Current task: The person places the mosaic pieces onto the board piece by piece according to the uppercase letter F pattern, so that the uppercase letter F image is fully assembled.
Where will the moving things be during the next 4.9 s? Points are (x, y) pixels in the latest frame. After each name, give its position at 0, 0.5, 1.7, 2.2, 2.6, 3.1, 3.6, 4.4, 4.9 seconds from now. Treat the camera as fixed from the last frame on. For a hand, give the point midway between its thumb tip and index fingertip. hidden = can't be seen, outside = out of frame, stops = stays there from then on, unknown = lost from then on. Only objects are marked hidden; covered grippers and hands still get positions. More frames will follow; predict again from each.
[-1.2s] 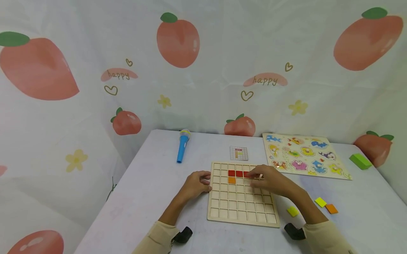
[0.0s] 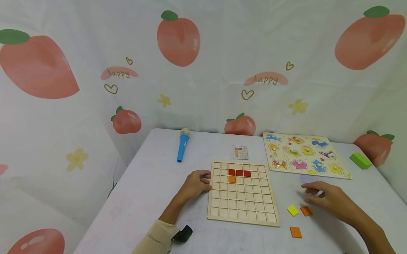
orange square tile: hidden hidden (332, 211) (332, 212) (330, 210) (312, 202) (291, 196) (268, 188) (254, 184)
right hand: (302, 196) (320, 200) (331, 214) (332, 216) (330, 214) (309, 203) (289, 199) (265, 190) (252, 186)

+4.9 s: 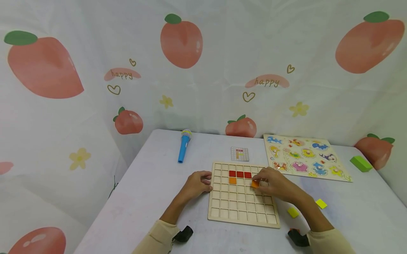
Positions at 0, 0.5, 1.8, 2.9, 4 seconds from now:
orange square tile: (255, 185) (245, 183) (232, 187) stops
right hand: (252, 187) (243, 184) (229, 190) (232, 190) (261, 192)

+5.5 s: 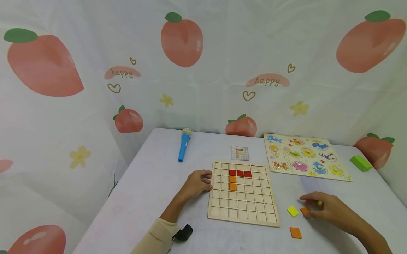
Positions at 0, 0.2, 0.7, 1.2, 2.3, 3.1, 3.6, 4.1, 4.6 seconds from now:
orange square tile: (305, 212) (306, 212) (308, 214) (309, 214) (290, 203) (268, 198) (256, 197) (244, 196) (236, 196)
right hand: (301, 208) (303, 210) (305, 214) (306, 215) (288, 206) (265, 200) (252, 198) (241, 198) (234, 198)

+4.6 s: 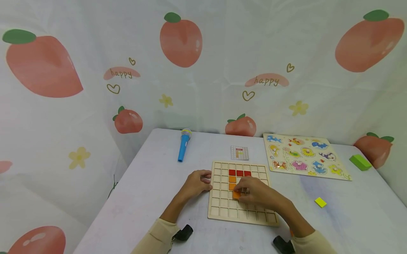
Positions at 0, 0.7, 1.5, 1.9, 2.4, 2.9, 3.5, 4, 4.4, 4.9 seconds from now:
right hand: (233, 198) (230, 197) (232, 196) (242, 197) (257, 200) (273, 206) (286, 216) (294, 225) (295, 231) (293, 235)

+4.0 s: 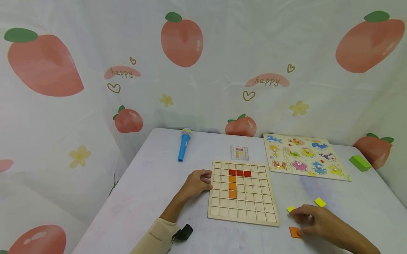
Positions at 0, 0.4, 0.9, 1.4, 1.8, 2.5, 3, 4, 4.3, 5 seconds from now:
orange square tile: (294, 232) (295, 233) (294, 233) (294, 231) (289, 226) (267, 211) (252, 206) (233, 202) stops
right hand: (294, 225) (295, 231) (293, 234) (292, 235) (289, 230) (263, 215) (250, 207) (231, 205) stops

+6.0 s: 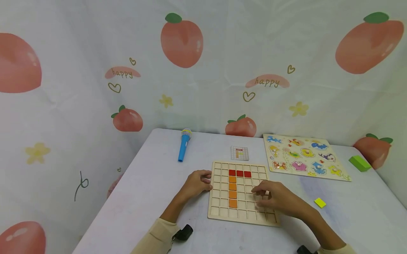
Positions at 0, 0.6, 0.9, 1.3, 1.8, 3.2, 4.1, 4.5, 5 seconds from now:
yellow square tile: (293, 211) (293, 211) (293, 211) (293, 211) (293, 212) (286, 204) (260, 193) (251, 190) (244, 188)
right hand: (252, 200) (270, 203) (277, 205) (283, 207) (290, 213) (284, 209) (257, 197) (249, 193) (243, 190)

